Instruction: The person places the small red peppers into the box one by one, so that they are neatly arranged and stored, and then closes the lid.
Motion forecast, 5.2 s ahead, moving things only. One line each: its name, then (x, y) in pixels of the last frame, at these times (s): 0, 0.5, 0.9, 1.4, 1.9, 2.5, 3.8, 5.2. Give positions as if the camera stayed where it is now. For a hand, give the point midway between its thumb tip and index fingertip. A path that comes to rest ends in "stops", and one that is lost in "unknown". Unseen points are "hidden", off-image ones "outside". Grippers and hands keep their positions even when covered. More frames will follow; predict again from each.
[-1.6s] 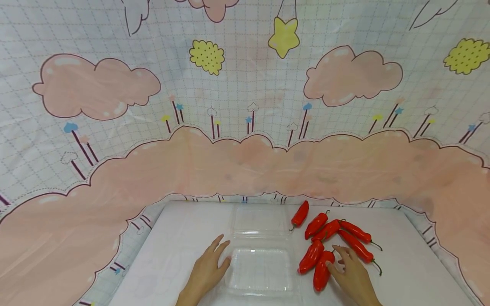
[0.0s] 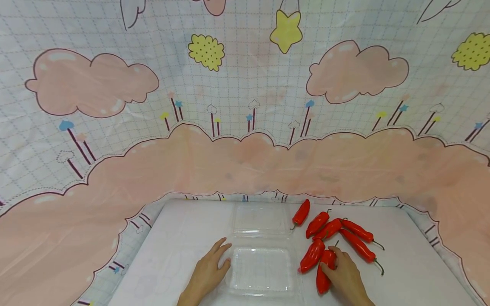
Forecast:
red pepper with thin green stem: (325, 271) (330, 269) (331, 266) (332, 260) (327, 254) (321, 249) (291, 241) (271, 257)
right hand: (319, 257) (323, 253) (324, 250) (325, 245) (322, 240) (315, 234) (282, 227) (260, 246)

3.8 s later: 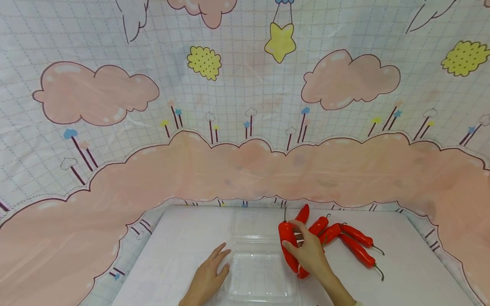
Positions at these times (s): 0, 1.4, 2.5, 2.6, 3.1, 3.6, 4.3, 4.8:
red pepper with thin green stem: (289, 246) (269, 262) (261, 277) (261, 278) (261, 284) (260, 286) (261, 279) (261, 279)
right hand: (280, 232) (258, 251) (248, 272) (248, 274) (248, 281) (248, 283) (251, 267) (255, 260)

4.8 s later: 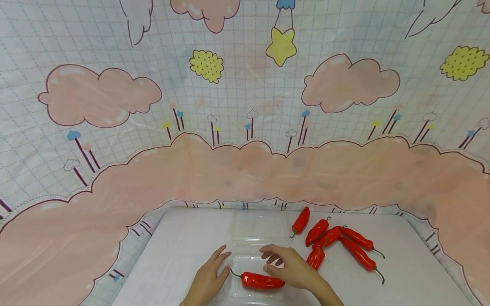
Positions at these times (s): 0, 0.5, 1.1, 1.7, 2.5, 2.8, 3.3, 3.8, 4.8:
right hand: (255, 262) (265, 252) (280, 245) (296, 241) (316, 241) (323, 243) (326, 248) (320, 252) (313, 251)

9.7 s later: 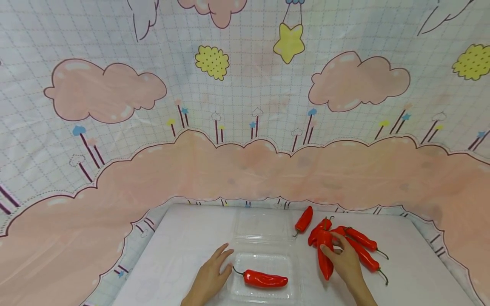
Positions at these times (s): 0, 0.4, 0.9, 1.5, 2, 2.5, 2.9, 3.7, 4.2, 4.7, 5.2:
red pepper with thin green stem: (325, 254) (323, 253) (320, 252) (310, 256) (303, 255) (297, 255) (290, 257) (281, 257) (275, 256) (268, 255) (264, 258)
right hand: (320, 238) (318, 237) (313, 236) (302, 240) (295, 241) (288, 241) (280, 244) (270, 246) (263, 247) (258, 250) (253, 255)

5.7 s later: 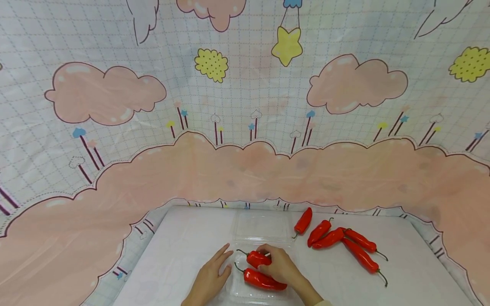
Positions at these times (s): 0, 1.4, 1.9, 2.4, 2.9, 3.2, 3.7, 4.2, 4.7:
red pepper with thin green stem: (263, 263) (263, 274) stops
right hand: (251, 261) (251, 267) (256, 255) (269, 244) (287, 239) (297, 238) (313, 238) (326, 234) (338, 239)

